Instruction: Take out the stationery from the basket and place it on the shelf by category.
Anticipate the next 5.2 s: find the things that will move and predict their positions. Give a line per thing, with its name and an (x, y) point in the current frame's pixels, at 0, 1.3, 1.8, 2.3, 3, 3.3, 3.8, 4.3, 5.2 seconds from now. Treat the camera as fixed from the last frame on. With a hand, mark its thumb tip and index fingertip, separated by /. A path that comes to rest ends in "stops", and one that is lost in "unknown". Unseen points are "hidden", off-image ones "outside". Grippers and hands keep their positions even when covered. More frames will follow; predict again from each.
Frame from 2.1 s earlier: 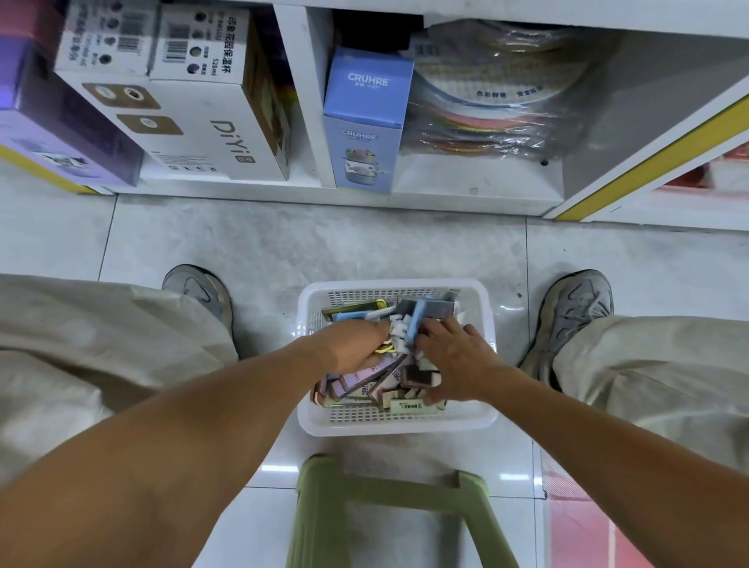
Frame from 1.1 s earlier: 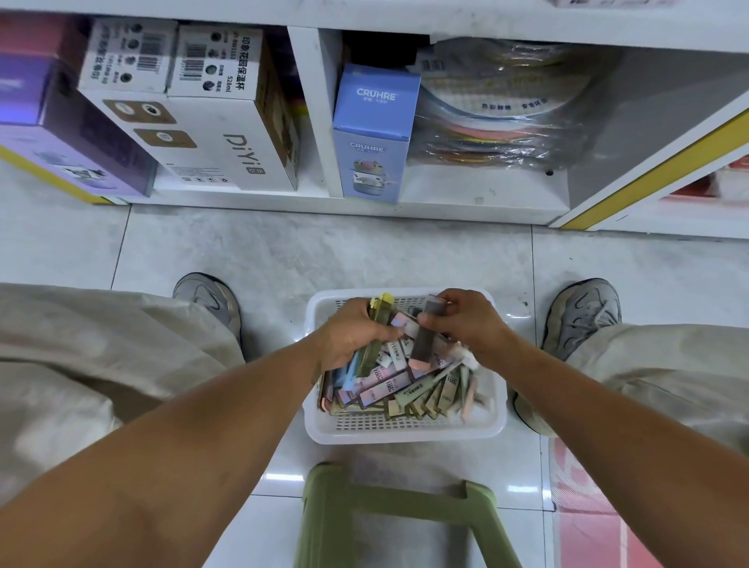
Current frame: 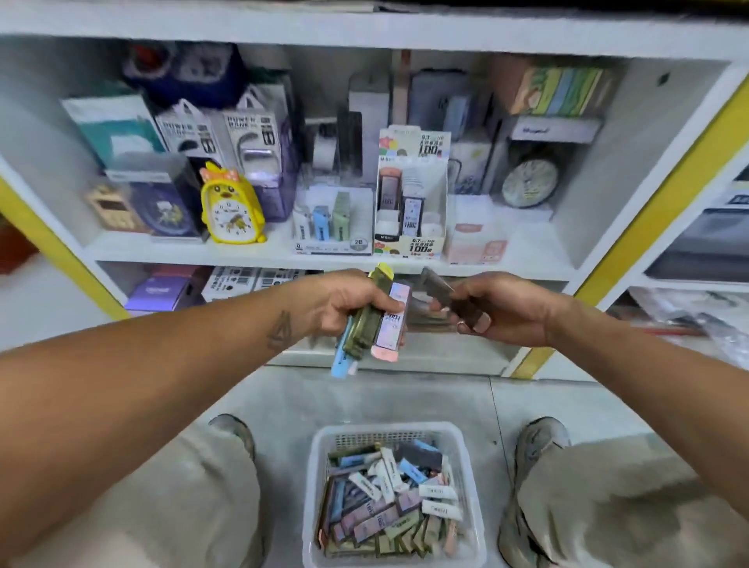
pink-capped lead case: (454, 299) (391, 179) (387, 183) hidden hidden hidden hidden hidden hidden
pink-capped lead case: (391, 321) (349, 193) (351, 197) (361, 187) (403, 162) (390, 170) (388, 173) (387, 176) hidden
slim pale pink lead case: hidden hidden hidden hidden hidden hidden (360, 202) (432, 176) (460, 178)
slim blue lead case: (344, 349) (322, 239) (324, 243) (339, 239) (340, 232) (345, 234) (348, 239) (358, 226) (396, 231)
bunch of yellow-capped lead cases: (366, 312) (328, 194) (330, 198) (341, 193) (336, 198) (341, 199) (344, 193) (359, 187) (396, 187)
left hand: (396, 313)/(402, 318) (351, 185)/(352, 187) (353, 189)/(352, 191) (365, 182)/(370, 183) (350, 195)/(356, 193) (354, 196)/(364, 197) (373, 190)/(376, 187) (387, 175)/(393, 179) (427, 165)/(419, 172)
right hand: (449, 303)/(436, 300) (410, 156)/(388, 142) (391, 164)/(390, 160) (357, 166)/(374, 168) (413, 132)/(406, 117) (391, 152)/(395, 144) (369, 157)/(366, 161) (440, 121)/(439, 122) (475, 151)/(475, 147)

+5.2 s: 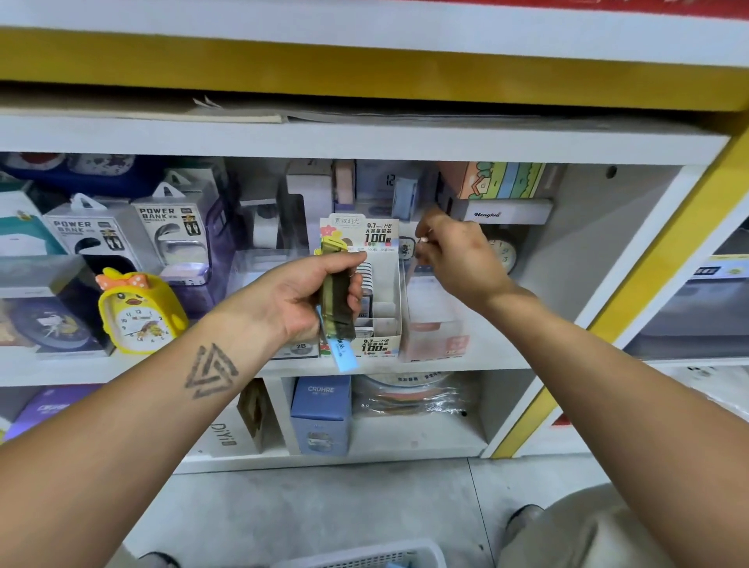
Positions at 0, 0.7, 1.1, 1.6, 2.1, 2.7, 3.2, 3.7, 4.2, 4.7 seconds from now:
slim blue lead case: (338, 343) (332, 353) (338, 351) (321, 327) (292, 294) (254, 292) (249, 310) hidden hidden hidden
yellow-capped lead case: hidden hidden hidden hidden hidden hidden hidden (225, 281) (338, 276) (388, 256)
bunch of yellow-capped lead cases: (336, 290) (330, 298) (330, 304) (260, 268) (205, 292) (173, 294) (183, 297) (202, 301) (269, 297) (311, 292)
left hand: (370, 263)/(362, 273) (366, 270)/(359, 280) (352, 268)/(349, 279) (259, 232)/(268, 242) (201, 262)/(216, 264) (177, 271)/(185, 273) (185, 272)/(198, 272) (230, 274)/(246, 273) (295, 264)/(297, 273) (302, 275)/(317, 273)
right hand: (425, 238)/(424, 234) (408, 273)/(413, 282) (393, 285)/(404, 296) (328, 336)/(318, 291) (291, 274)/(284, 264) (268, 279)/(264, 270) (253, 295)/(250, 291) (254, 258)/(248, 258) (351, 242)/(358, 228) (392, 224)/(389, 221)

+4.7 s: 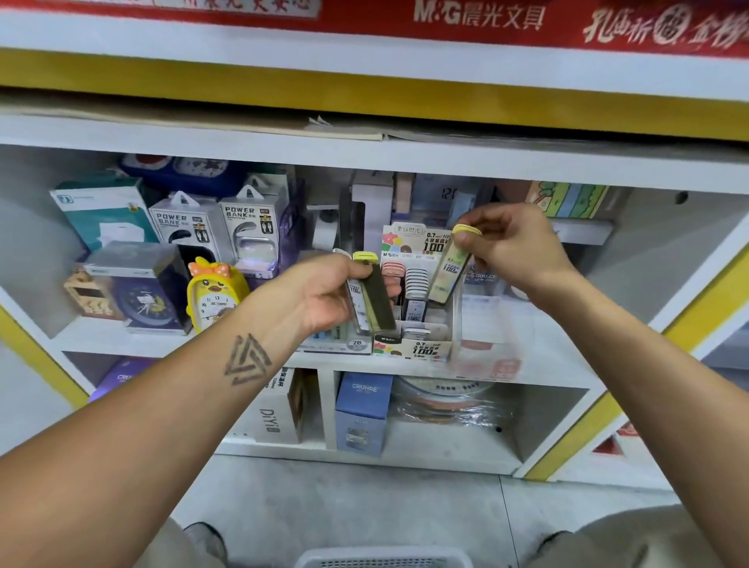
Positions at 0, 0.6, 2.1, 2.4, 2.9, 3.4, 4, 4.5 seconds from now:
yellow-capped lead case: (452, 265) (438, 286) (438, 287) hidden hidden hidden hidden hidden
bunch of yellow-capped lead cases: (376, 293) (388, 297) (440, 292) hidden hidden hidden hidden hidden
white-capped lead case: (356, 295) (362, 293) (395, 294) (403, 293) (411, 286) (426, 321) (420, 314) (414, 318)
left hand: (370, 276)/(382, 276) (386, 283)/(393, 270) (397, 273)/(398, 265) (410, 274)/(406, 261) (408, 286)/(411, 276) (379, 304)/(391, 297) (374, 325)/(384, 303) (370, 318)/(386, 301)
right hand: (458, 235)/(456, 232) (442, 269)/(439, 267) (452, 262)/(444, 261) (413, 256)/(410, 247) (439, 255)/(435, 245) (430, 289)/(434, 283) (423, 294)/(425, 289) (420, 292)/(421, 295)

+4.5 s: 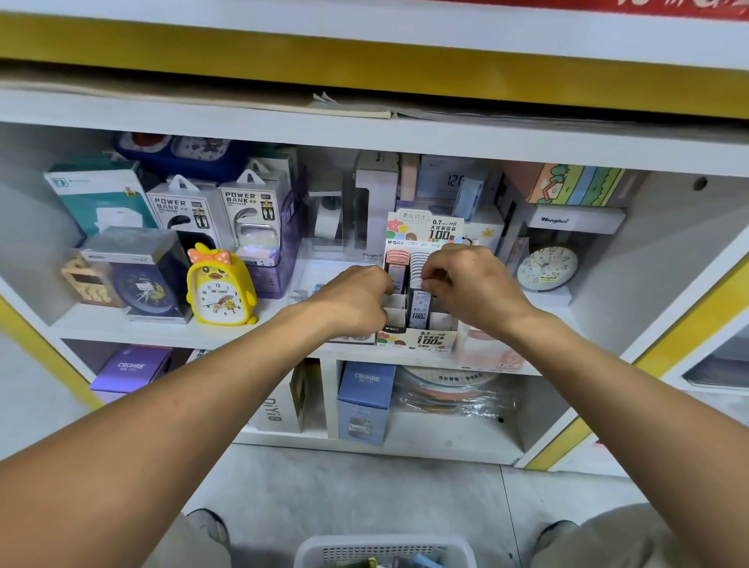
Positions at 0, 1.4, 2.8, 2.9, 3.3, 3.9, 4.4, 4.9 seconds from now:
white plastic basket: (385, 553) outside (383, 537) (378, 530) stops
bunch of yellow-capped lead cases: hidden hidden hidden hidden hidden (384, 541) (378, 522) (361, 513)
left hand: (375, 307)/(390, 290) outside/(347, 562) outside/(393, 544) outside/(396, 549) outside/(381, 540) (371, 563)/(369, 531) (383, 551)/(373, 532) (392, 519)/(375, 520)
right hand: (426, 280)/(427, 283) outside/(418, 551) outside/(426, 539) outside/(426, 538) (426, 560)/(424, 546) (416, 549)/(411, 525) (384, 548)/(393, 547) (367, 559)/(368, 559)

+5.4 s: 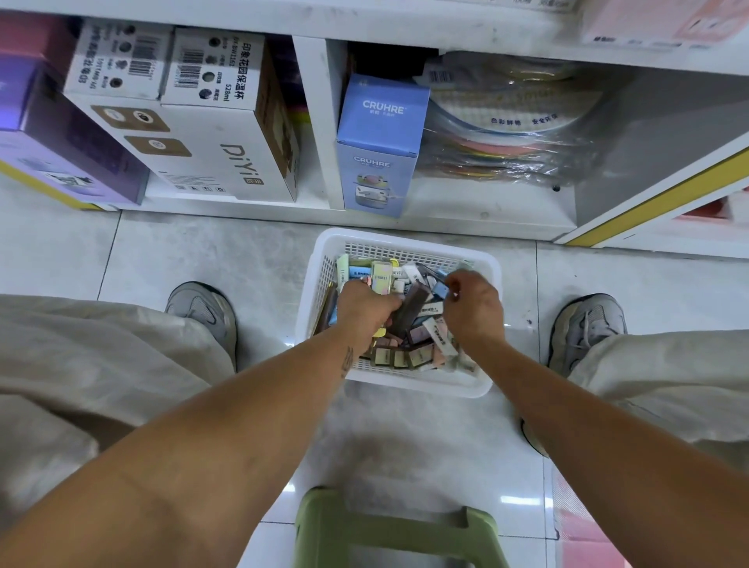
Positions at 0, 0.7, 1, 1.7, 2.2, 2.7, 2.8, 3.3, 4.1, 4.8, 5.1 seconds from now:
slim blue lead case: hidden (436, 291) (439, 279) (575, 122) outside outside outside outside outside hidden hidden
white-capped lead case: hidden hidden (428, 291) (433, 121) outside outside outside outside outside hidden hidden
bunch of yellow-capped lead cases: (382, 293) (411, 299) (380, 285) (373, 51) hidden hidden outside outside outside outside outside
left hand: (401, 302)/(387, 299) (412, 320)/(405, 306) (408, 301)/(403, 293) (445, 84)/(438, 72) outside outside outside outside outside outside outside
right hand: (454, 293)/(442, 280) (436, 293)/(438, 291) (427, 285)/(436, 291) (550, 85)/(539, 93) unknown

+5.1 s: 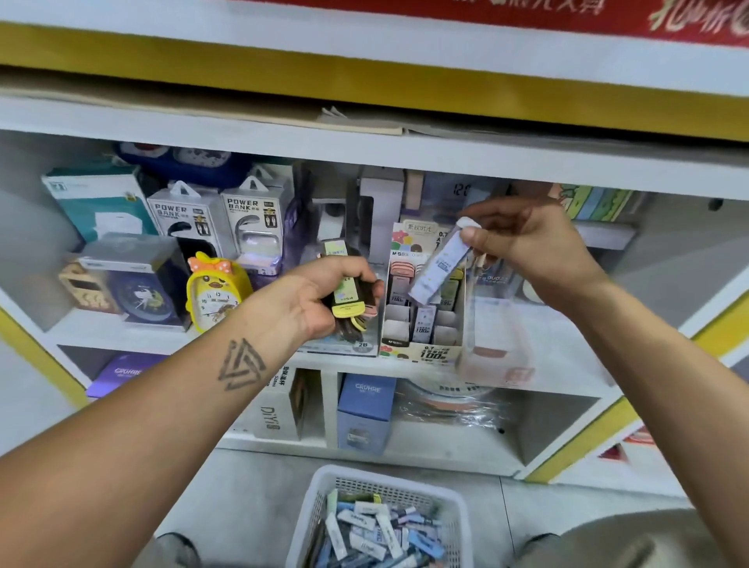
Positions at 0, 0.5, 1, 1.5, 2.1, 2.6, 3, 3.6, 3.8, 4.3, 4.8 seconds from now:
white-capped lead case: (444, 261) (427, 316) (425, 320) (423, 323) (423, 323) (423, 323) (423, 323) (423, 323) (423, 323) hidden hidden
pink-capped lead case: hidden (375, 291) (383, 282) (412, 249) (400, 282) (398, 288) (396, 292) (396, 292) hidden hidden hidden
slim white lead case: hidden hidden hidden hidden (353, 293) (359, 291) (391, 257) (349, 260) (323, 274) (305, 291) (300, 295)
bunch of yellow-capped lead cases: (343, 282) (350, 291) (356, 287) (348, 281) (327, 283) (331, 280) (340, 279) (260, 272) (236, 277) (217, 286) (222, 288)
left hand: (373, 288)/(376, 285) (383, 294)/(390, 296) (395, 283)/(405, 287) (386, 265)/(383, 275) (360, 282)/(365, 275) (359, 272)/(371, 271) (370, 262)/(375, 276) (286, 252)/(280, 253) (263, 257)/(259, 258) (251, 269)/(243, 274) (255, 271)/(242, 276)
right hand: (461, 237)/(460, 218) (436, 296)/(434, 293) (386, 326)/(394, 288) (432, 227)/(425, 227) (406, 260)/(407, 260) (372, 312)/(351, 281) (412, 254)/(405, 236) (364, 256)/(360, 247) (335, 252)/(343, 271) (309, 265)/(312, 265) (303, 276)/(302, 269)

